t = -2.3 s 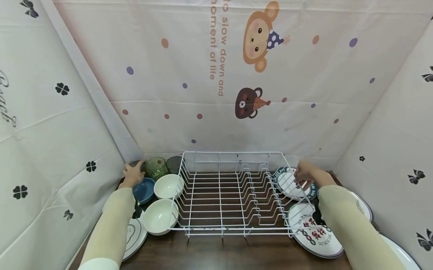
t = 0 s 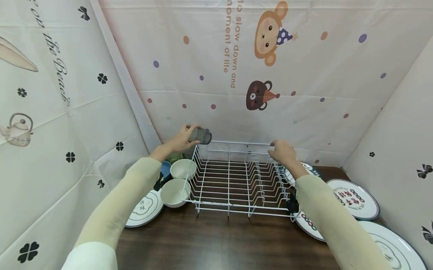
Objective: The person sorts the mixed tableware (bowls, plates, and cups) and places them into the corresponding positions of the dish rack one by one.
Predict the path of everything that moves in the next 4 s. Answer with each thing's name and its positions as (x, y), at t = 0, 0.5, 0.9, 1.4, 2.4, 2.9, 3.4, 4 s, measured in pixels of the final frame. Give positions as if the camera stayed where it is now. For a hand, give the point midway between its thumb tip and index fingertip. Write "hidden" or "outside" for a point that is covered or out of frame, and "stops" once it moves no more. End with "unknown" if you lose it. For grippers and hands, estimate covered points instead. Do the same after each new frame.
small gray translucent cup: (202, 136) (224, 140) (236, 145) (238, 145) (247, 147) (240, 152) (238, 156) (237, 158)
left hand: (201, 134) (224, 139) (236, 145) (236, 143) (194, 157) stops
right hand: (273, 148) (256, 140) (248, 141) (250, 141) (259, 141) (246, 145) (241, 152) (240, 155)

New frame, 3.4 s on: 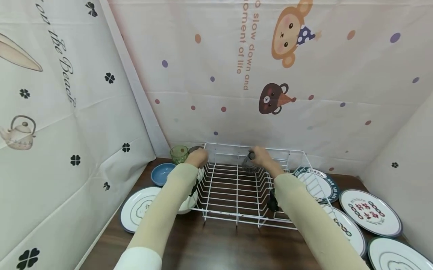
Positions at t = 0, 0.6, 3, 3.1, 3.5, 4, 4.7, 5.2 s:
green translucent cup: (179, 154) (179, 154) (179, 154) (179, 154) (179, 154) (186, 151) stops
left hand: (201, 161) (203, 161) (198, 151) (196, 148) (185, 150) stops

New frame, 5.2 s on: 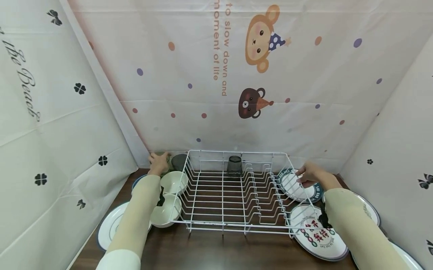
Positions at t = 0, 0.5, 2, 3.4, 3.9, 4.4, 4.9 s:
green translucent cup: (162, 159) (157, 153) (232, 153) (241, 156) (226, 156) (214, 162) (211, 167)
left hand: (167, 160) (166, 155) (231, 152) unknown

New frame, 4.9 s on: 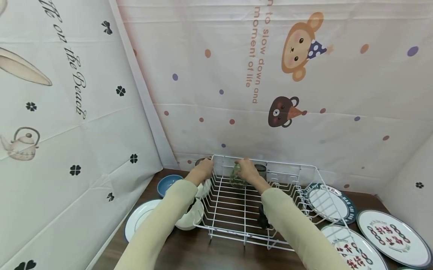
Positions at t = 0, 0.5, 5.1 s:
left hand: (210, 174) (211, 174) (209, 163)

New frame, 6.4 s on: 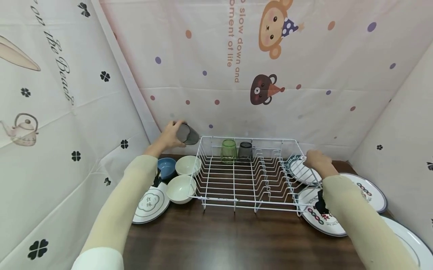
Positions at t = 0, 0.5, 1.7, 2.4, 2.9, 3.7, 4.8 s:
large gray translucent cup: (188, 135) (210, 132) (238, 139) (246, 139) (235, 145) (217, 157) (210, 158)
left hand: (186, 133) (206, 132) (234, 139) (198, 156) stops
right hand: (313, 164) (287, 137) (255, 134) (259, 134) (246, 137) (216, 149) (209, 151)

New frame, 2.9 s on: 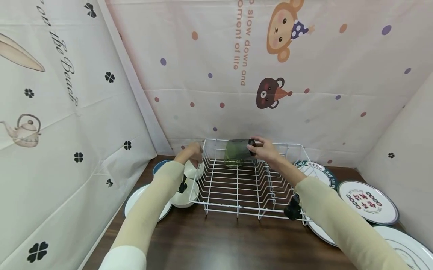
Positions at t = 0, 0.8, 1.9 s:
large gray translucent cup: (240, 149) (221, 160) (214, 162)
right hand: (251, 141) (220, 152) (213, 154)

